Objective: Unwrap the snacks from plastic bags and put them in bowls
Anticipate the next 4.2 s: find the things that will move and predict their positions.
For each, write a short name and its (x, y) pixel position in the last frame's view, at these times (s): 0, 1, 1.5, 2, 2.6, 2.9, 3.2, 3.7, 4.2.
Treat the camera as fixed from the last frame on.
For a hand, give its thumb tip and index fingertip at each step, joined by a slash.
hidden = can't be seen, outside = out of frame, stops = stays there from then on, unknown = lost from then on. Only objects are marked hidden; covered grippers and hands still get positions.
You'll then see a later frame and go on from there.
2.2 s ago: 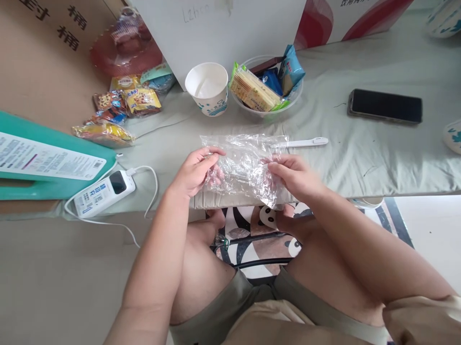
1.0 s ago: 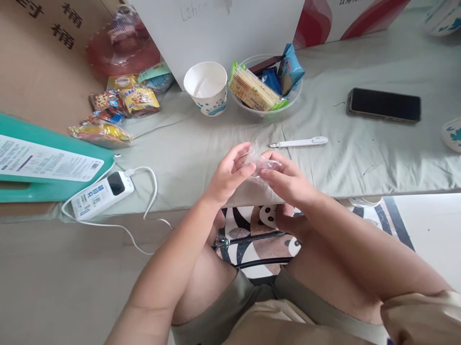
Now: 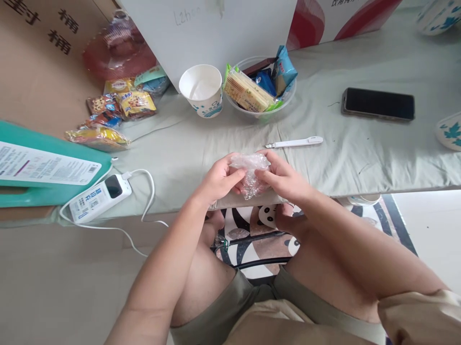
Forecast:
clear plastic wrap: (250, 172) (230, 155) hidden hidden (191, 84) (191, 84) (191, 84) (228, 78) (281, 66)
white paper bowl with teal leaves: (201, 90) (201, 90) (201, 90) (201, 90) (201, 90) (201, 90) (201, 90) (228, 78) (279, 66)
clear plastic bowl of snacks: (261, 88) (261, 88) (261, 88) (261, 88) (261, 88) (258, 93) (269, 86) (308, 72) (341, 40)
left hand: (255, 172)/(248, 166) (205, 143)/(204, 140) (195, 144)/(192, 143) (192, 142)/(190, 143) (204, 140)/(203, 140) (195, 130)/(191, 127) (194, 114)/(181, 95) (232, 102)/(229, 98) (278, 86)/(274, 84)
right hand: (250, 173)/(252, 163) (227, 151)/(230, 157) (169, 85)/(181, 89) unknown

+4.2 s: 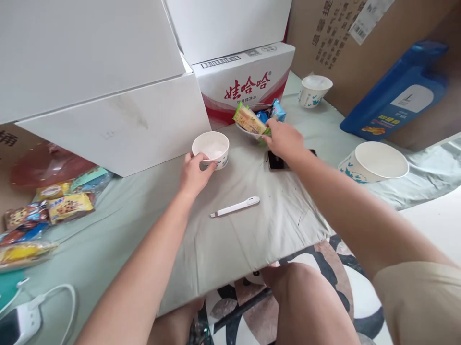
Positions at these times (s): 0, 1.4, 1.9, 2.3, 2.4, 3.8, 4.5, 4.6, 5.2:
white paper bowl with teal leaves: (211, 150) (301, 107) (304, 95) stops
clear plastic bowl of snacks: (256, 123) (297, 72) (297, 72) (297, 72) (297, 72) hidden hidden hidden hidden
pink scalloped plastic bowl: (47, 168) (47, 168) (47, 168) (47, 168) (47, 168) (130, 218) (183, 168) stops
white paper bowl with teal leaves: (375, 164) (375, 164) (375, 164) (375, 164) (375, 164) (375, 164) (375, 164) (375, 164) (382, 153)
left hand: (215, 164)/(211, 163) (302, 118)/(299, 114) (287, 124)/(287, 119) (177, 233)/(174, 225) (161, 244)/(159, 235) (63, 269)/(61, 282) (161, 227)/(160, 228) (226, 210)/(224, 215) (339, 158)/(358, 154)

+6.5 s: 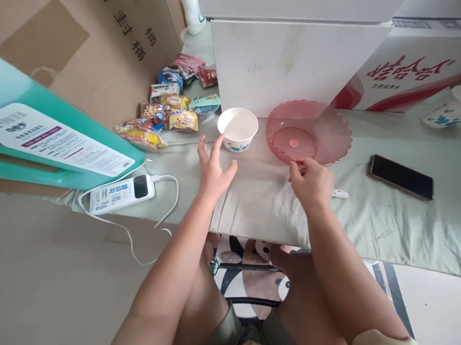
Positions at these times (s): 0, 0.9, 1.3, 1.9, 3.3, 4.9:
pink scalloped plastic bowl: (308, 133) (317, 135) stops
white utility knife: (339, 194) hidden hidden hidden (314, 185) (334, 193)
mint green snack packet: (205, 103) (205, 103) (204, 115) (201, 135) (224, 161) (224, 161)
yellow and brown snack packets: (183, 121) (183, 121) (188, 122) (194, 159) (277, 185) hidden
clear plastic wrap: (183, 121) (183, 121) (188, 122) (194, 159) (278, 184) (281, 195)
left hand: (230, 163)/(225, 137) (218, 162)/(216, 168) (196, 156)/(191, 162) (128, 152)/(130, 162) (275, 175)/(280, 176) unknown
right hand: (291, 163)/(290, 166) (183, 128)/(177, 111) (183, 131)/(188, 115) (202, 168)/(195, 149) (316, 193)/(312, 189) (317, 204)/(306, 206)

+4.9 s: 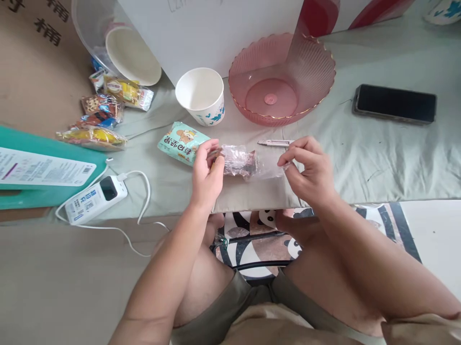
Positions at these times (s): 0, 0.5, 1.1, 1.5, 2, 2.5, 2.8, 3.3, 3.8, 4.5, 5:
yellow and brown snack packets: hidden (240, 162) (231, 164) (236, 164) (236, 164) (255, 162) (255, 162) (309, 92) (273, 92) stops
clear plastic wrap: (252, 163) (260, 160) (246, 167) (247, 166) (257, 176) (253, 171) (250, 174) (251, 177) (246, 174) (233, 164) (247, 158)
right hand: (288, 163)/(277, 168) (302, 157)/(292, 158) (309, 153)/(310, 143) (270, 164)/(268, 167) (286, 161)/(278, 159) (254, 177)/(261, 168) (251, 177)/(261, 167) (317, 85)/(323, 93) (282, 140)/(294, 124) (267, 155)/(271, 155) (302, 138)/(305, 135)

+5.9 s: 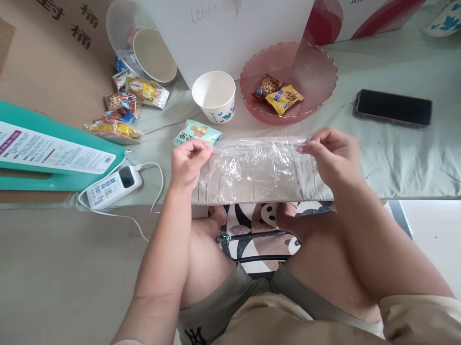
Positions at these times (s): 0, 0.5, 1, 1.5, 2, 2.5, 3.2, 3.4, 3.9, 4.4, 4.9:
clear plastic wrap: (254, 165) (253, 170) (253, 189) (263, 149) (258, 161) (255, 162) (255, 162) (256, 156) (257, 159) (254, 166) (254, 171)
left hand: (212, 148)/(203, 155) (214, 167)/(208, 140) (232, 189)/(238, 156) (238, 151)/(253, 147) (252, 156)/(243, 158) (249, 163)/(245, 159) (230, 157)/(229, 153) (226, 159)/(224, 157) (222, 160)/(236, 161) (227, 152)/(226, 138) (233, 163)/(222, 132)
right hand: (305, 141)/(310, 149) (324, 142)/(327, 128) (259, 189)/(251, 169) (277, 146)/(286, 156) (286, 134)/(280, 159) (265, 159)/(267, 165) (280, 152)/(274, 150) (285, 152)/(282, 157) (286, 146)/(278, 146) (279, 172)/(275, 177) (273, 167)/(279, 142)

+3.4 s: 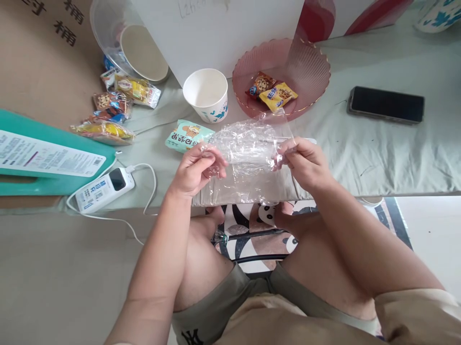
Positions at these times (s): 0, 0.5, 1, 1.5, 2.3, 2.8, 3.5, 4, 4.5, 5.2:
clear plastic wrap: (249, 155) (251, 159) (248, 166) (248, 171) (257, 152) (254, 165) (258, 161) (257, 168) (248, 108) (207, 98)
left hand: (218, 160)/(216, 157) (214, 160)/(228, 161) (219, 152)/(219, 137) (226, 163)/(215, 132) (228, 158)/(229, 151) (221, 155)/(222, 158) (261, 168)/(253, 151) (255, 167)/(254, 156) (212, 149)/(208, 141) (204, 148)/(203, 152)
right hand: (279, 151)/(276, 156) (280, 145)/(272, 145) (273, 172)/(269, 177) (267, 166)/(272, 140) (268, 155)/(276, 154) (281, 147)/(280, 156) (261, 165)/(275, 166) (256, 168)/(262, 163) (243, 110)/(253, 114) (204, 77)/(200, 74)

